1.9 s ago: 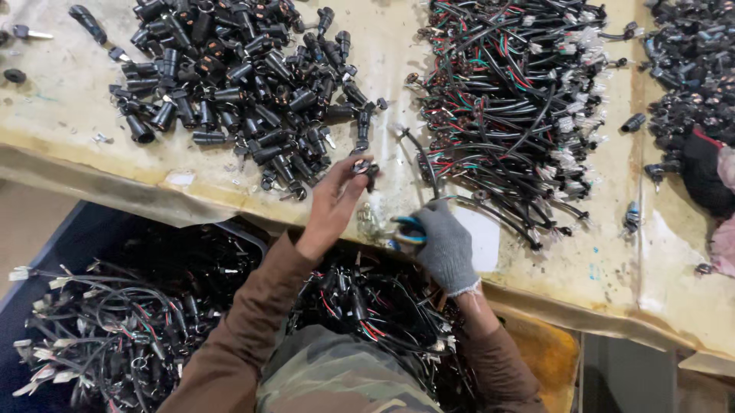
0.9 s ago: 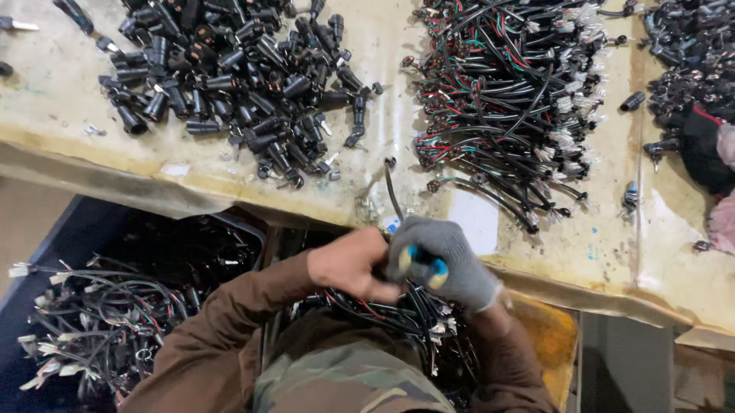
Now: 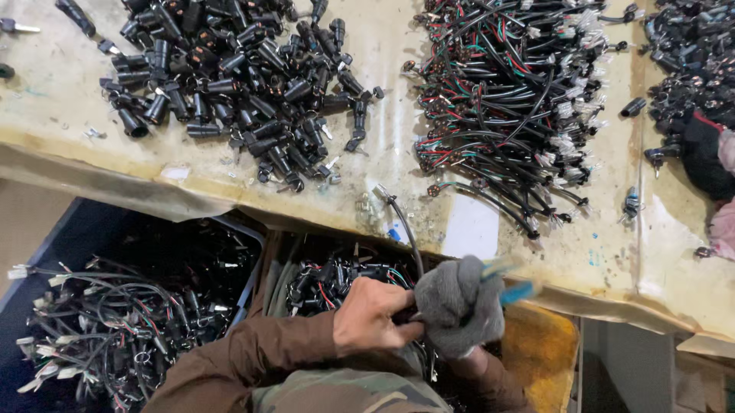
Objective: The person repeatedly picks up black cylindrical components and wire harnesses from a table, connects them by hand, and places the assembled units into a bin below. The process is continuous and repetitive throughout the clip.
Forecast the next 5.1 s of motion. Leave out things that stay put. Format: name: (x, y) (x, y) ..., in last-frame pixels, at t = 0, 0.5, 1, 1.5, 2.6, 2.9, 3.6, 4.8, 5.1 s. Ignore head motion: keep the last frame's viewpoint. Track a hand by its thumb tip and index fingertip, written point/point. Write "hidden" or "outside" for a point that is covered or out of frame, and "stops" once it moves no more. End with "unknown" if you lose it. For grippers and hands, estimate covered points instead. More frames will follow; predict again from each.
blue-handled pliers: (505, 283) (443, 201) (418, 213) (408, 224) (449, 265) (422, 261) (408, 266) (411, 261) (395, 287)
black cylindrical lock barrel: (404, 314) (371, 303) (341, 293) (341, 293) hidden hidden hidden hidden hidden
black wire harness with white plug: (409, 233) (402, 304) hidden hidden hidden hidden hidden hidden hidden
black cylindrical lock barrel: (359, 118) (359, 118) (353, 105) (377, 215) (386, 252) (379, 249) (372, 250) stops
black wire harness with white plug: (494, 201) (494, 201) (485, 225) (476, 219) (444, 209) (419, 206) (370, 198) (412, 208) (433, 213)
left hand: (415, 329)/(412, 308) (337, 355)/(373, 334) (368, 104)/(363, 99) (403, 225)/(384, 199) (381, 233)/(392, 240) (377, 233)/(384, 241) (366, 240)/(377, 252) (362, 225)/(371, 235) (367, 222)/(373, 234)
right hand: (501, 277)/(472, 297) (434, 205)/(442, 191) (407, 221)/(418, 207) (405, 226)/(413, 211) (412, 260)/(427, 249) (395, 259)/(399, 250) (386, 255)/(388, 254) (386, 255)/(392, 254) (393, 263)/(402, 253)

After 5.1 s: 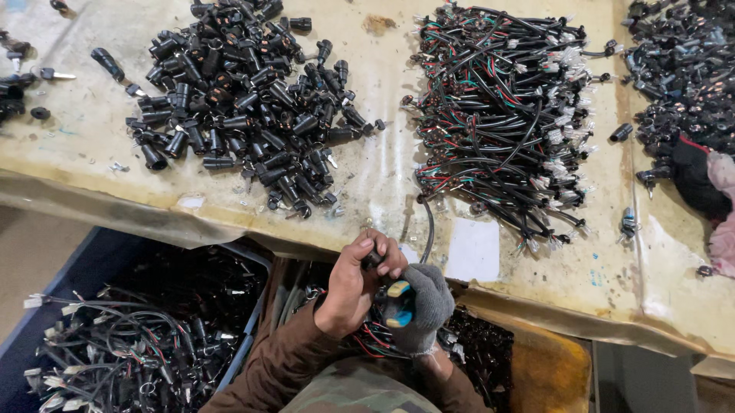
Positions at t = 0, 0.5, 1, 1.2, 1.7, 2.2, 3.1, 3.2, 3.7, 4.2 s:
blue-handled pliers: (399, 304) (399, 285) (399, 276) (397, 259) (424, 229) (414, 263) (449, 277) (459, 270) (457, 268) (451, 272)
black cylindrical lock barrel: (372, 257) (364, 251) (358, 248) (349, 246) (375, 250) (373, 261) (373, 267) (373, 269) (374, 275) (374, 279)
black wire harness with white plug: (431, 229) (420, 224) (419, 216) (397, 207) (425, 183) (424, 192) stops
left hand: (371, 242)/(377, 253) (359, 240)/(369, 247) (355, 235)/(361, 242) (344, 233)/(350, 237) (384, 263)/(381, 240) (364, 273)/(390, 245) (364, 272)/(375, 249) (365, 278)/(376, 254) (376, 284)/(376, 260) (385, 289)/(373, 263)
right hand: (397, 281)/(404, 271) (392, 271)/(394, 262) (386, 260)/(385, 256) (374, 264)/(381, 254) (393, 239)/(419, 213) (395, 266)/(405, 253) (413, 278)/(427, 270) (417, 276)/(435, 268) (430, 282)/(437, 272) (421, 284)/(427, 275)

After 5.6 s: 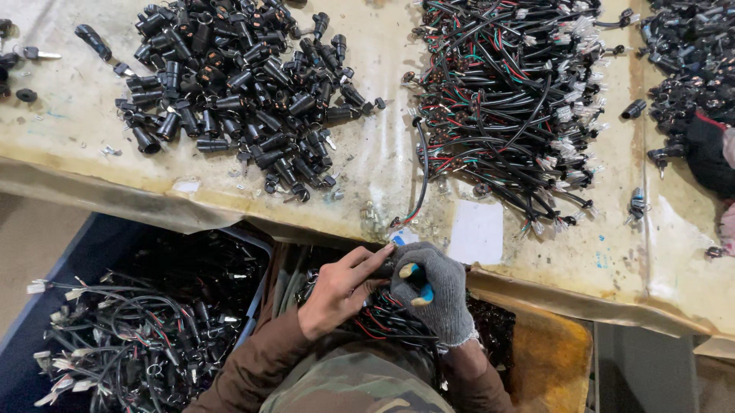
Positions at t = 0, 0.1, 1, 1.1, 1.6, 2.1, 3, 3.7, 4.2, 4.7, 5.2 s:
blue-handled pliers: (417, 285) (419, 285) (398, 215) (405, 215) (432, 286) (434, 280) (501, 309) (474, 211) (405, 199) (405, 203) (532, 241)
black cylindrical lock barrel: (379, 273) (378, 276) (365, 218) (366, 226) (391, 300) (389, 297) (403, 322) (332, 337) hidden hidden hidden
black wire harness with white plug: (426, 174) (426, 174) (420, 168) (421, 170) (404, 211) (396, 216) (393, 250) (410, 317) hidden hidden hidden
black cylindrical lock barrel: (340, 112) (340, 112) (340, 112) (340, 112) (340, 112) (340, 112) (340, 112) (340, 112) (355, 138) (370, 162) (383, 243)
black wire harness with white plug: hidden hidden hidden hidden hidden hidden hidden hidden hidden (476, 182) (488, 165)
left hand: (374, 283)/(393, 247) (372, 288)/(392, 251) (364, 232)/(367, 208) (362, 236)/(373, 214) (394, 316)/(400, 292) (396, 313)/(388, 292) (408, 333)/(404, 313) (351, 364)/(366, 344) (339, 137)/(349, 124) (392, 174)/(373, 153) (402, 265)/(401, 240)
right hand: (396, 278)/(403, 263) (394, 283)/(398, 269) (391, 220)/(400, 203) (391, 217)/(399, 204) (408, 293)/(406, 276) (396, 298)/(405, 283) (501, 327)/(480, 308) (436, 205)/(444, 212) (403, 197)/(402, 190) (406, 211)/(408, 196) (478, 215)/(487, 215)

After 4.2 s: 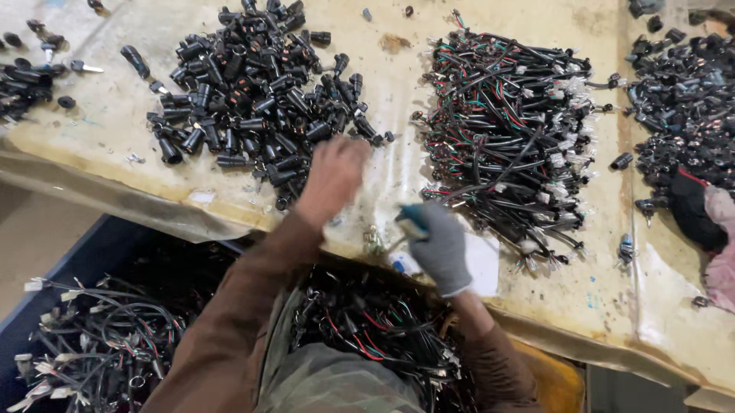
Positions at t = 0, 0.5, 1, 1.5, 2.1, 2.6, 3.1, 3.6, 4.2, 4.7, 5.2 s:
blue-handled pliers: (411, 223) (409, 226) (531, 266) (423, 289) (489, 332) (478, 152) (569, 163) (495, 203) (520, 225) (406, 228) (455, 287)
black cylindrical lock barrel: (370, 161) (383, 184) (390, 260) (385, 289) (401, 338) hidden hidden hidden hidden hidden hidden
black wire harness with white plug: hidden (478, 211) (492, 193) (424, 231) (431, 257) (406, 320) hidden hidden hidden hidden hidden
black cylindrical lock barrel: (365, 127) (365, 127) (365, 127) (365, 127) (365, 127) (365, 127) (375, 122) (384, 150) (350, 230) (374, 258) (384, 279)
black wire harness with white plug: hidden hidden hidden hidden hidden hidden (575, 145) (491, 165) (496, 173) (435, 177) (442, 226)
black wire harness with white plug: hidden hidden hidden hidden hidden hidden hidden (422, 194) (394, 217) stops
left hand: (352, 160)/(362, 149) (401, 197)/(384, 177) (406, 284)/(405, 260) (396, 308)/(395, 287) (422, 354)/(422, 332) (346, 357)/(378, 334) (372, 131)/(382, 115) (378, 160)/(374, 144) (355, 237)/(355, 216) (373, 245)/(381, 254) (400, 291)/(402, 279)
right hand: (409, 220)/(408, 214) (411, 234)/(413, 220) (481, 239)/(490, 239) (399, 279)/(411, 272) (463, 342)/(446, 343) (473, 150)/(493, 152) (563, 147)/(571, 166) (470, 200)/(477, 206) (486, 205)/(485, 209) (410, 242)/(409, 219) (417, 271)/(428, 266)

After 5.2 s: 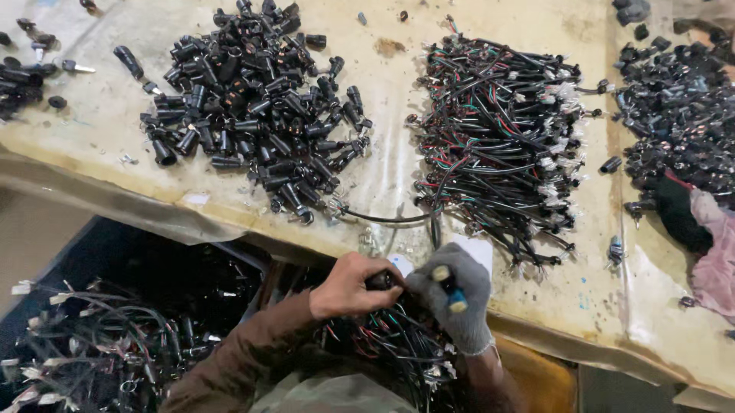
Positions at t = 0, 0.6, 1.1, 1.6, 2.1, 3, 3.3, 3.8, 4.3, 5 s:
blue-handled pliers: (450, 289) (491, 321) (481, 334) (446, 256) (401, 231) (485, 258) (460, 234) (420, 168) (430, 235) (383, 230)
black cylindrical lock barrel: (380, 280) (388, 319) (391, 327) hidden hidden hidden hidden hidden hidden hidden
black wire harness with white plug: (436, 229) (415, 255) (421, 256) (404, 326) hidden hidden hidden hidden hidden hidden
black wire harness with white plug: (388, 219) (388, 219) (388, 219) (388, 219) (386, 227) (417, 227) (417, 227) (424, 236) (446, 171) (440, 191)
black cylindrical lock barrel: (355, 99) (355, 99) (355, 99) (355, 99) (355, 99) (355, 102) (349, 125) (360, 161) (356, 168) (366, 162)
black wire harness with white plug: (434, 218) (434, 218) (434, 218) (434, 218) (463, 210) (468, 216) stops
left hand: (396, 296)/(397, 283) (401, 338)/(403, 312) (412, 347)/(417, 321) (353, 372)/(381, 360) (382, 147)/(378, 132) (382, 127)/(370, 115) (362, 165)/(361, 150) (370, 199)/(362, 180) (357, 190)/(353, 175) (372, 179)/(365, 160)
right hand: (412, 274)/(424, 269) (477, 317)/(459, 310) (471, 346)/(452, 336) (436, 260)/(438, 254) (395, 241)/(405, 225) (476, 247)/(481, 243) (458, 235)/(461, 225) (409, 169)/(429, 166) (408, 228)/(408, 223) (383, 247)/(389, 219)

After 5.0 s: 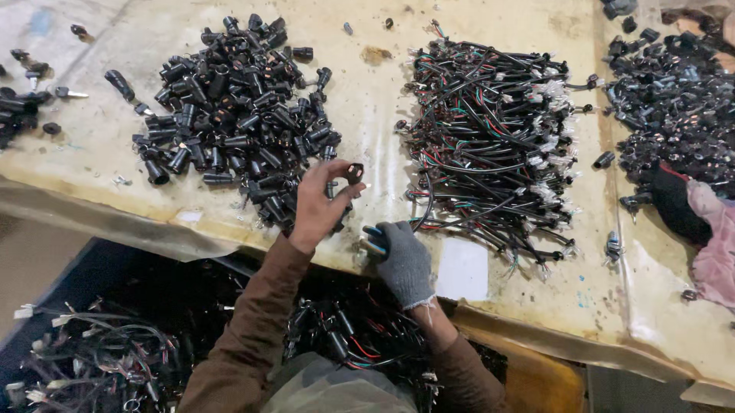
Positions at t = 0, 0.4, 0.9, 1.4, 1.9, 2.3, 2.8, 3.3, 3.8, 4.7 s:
blue-handled pliers: (374, 241) (383, 245) (378, 255) (418, 315) (480, 343) (499, 366) (452, 253) (423, 239) (424, 242) (449, 267)
black wire harness with white plug: (430, 201) (427, 200) (425, 205) (428, 242) (408, 271) (412, 294) (391, 341) hidden hidden hidden
black cylindrical lock barrel: (354, 173) (354, 240) (346, 272) (374, 307) (379, 335) (394, 371) hidden hidden hidden hidden
black wire harness with white plug: (457, 227) (457, 227) (457, 227) (457, 227) (457, 227) (457, 227) (457, 227) (462, 218) (475, 218) (473, 228)
left hand: (360, 190)/(352, 171) (340, 229)/(363, 237) (360, 275)/(365, 268) (390, 318)/(394, 296) (395, 348)/(397, 323) (412, 389)/(410, 361) (351, 388)/(377, 364) (406, 227)/(403, 212) (415, 215)/(418, 210) (413, 235)/(419, 226)
right hand: (374, 258)/(379, 230) (376, 257)/(380, 237) (371, 264)/(381, 243) (397, 303)/(402, 296) (438, 342)/(447, 326) (481, 380)/(459, 375) (430, 250)/(444, 246) (423, 237)/(427, 228) (421, 238)/(431, 225) (436, 239)/(456, 248)

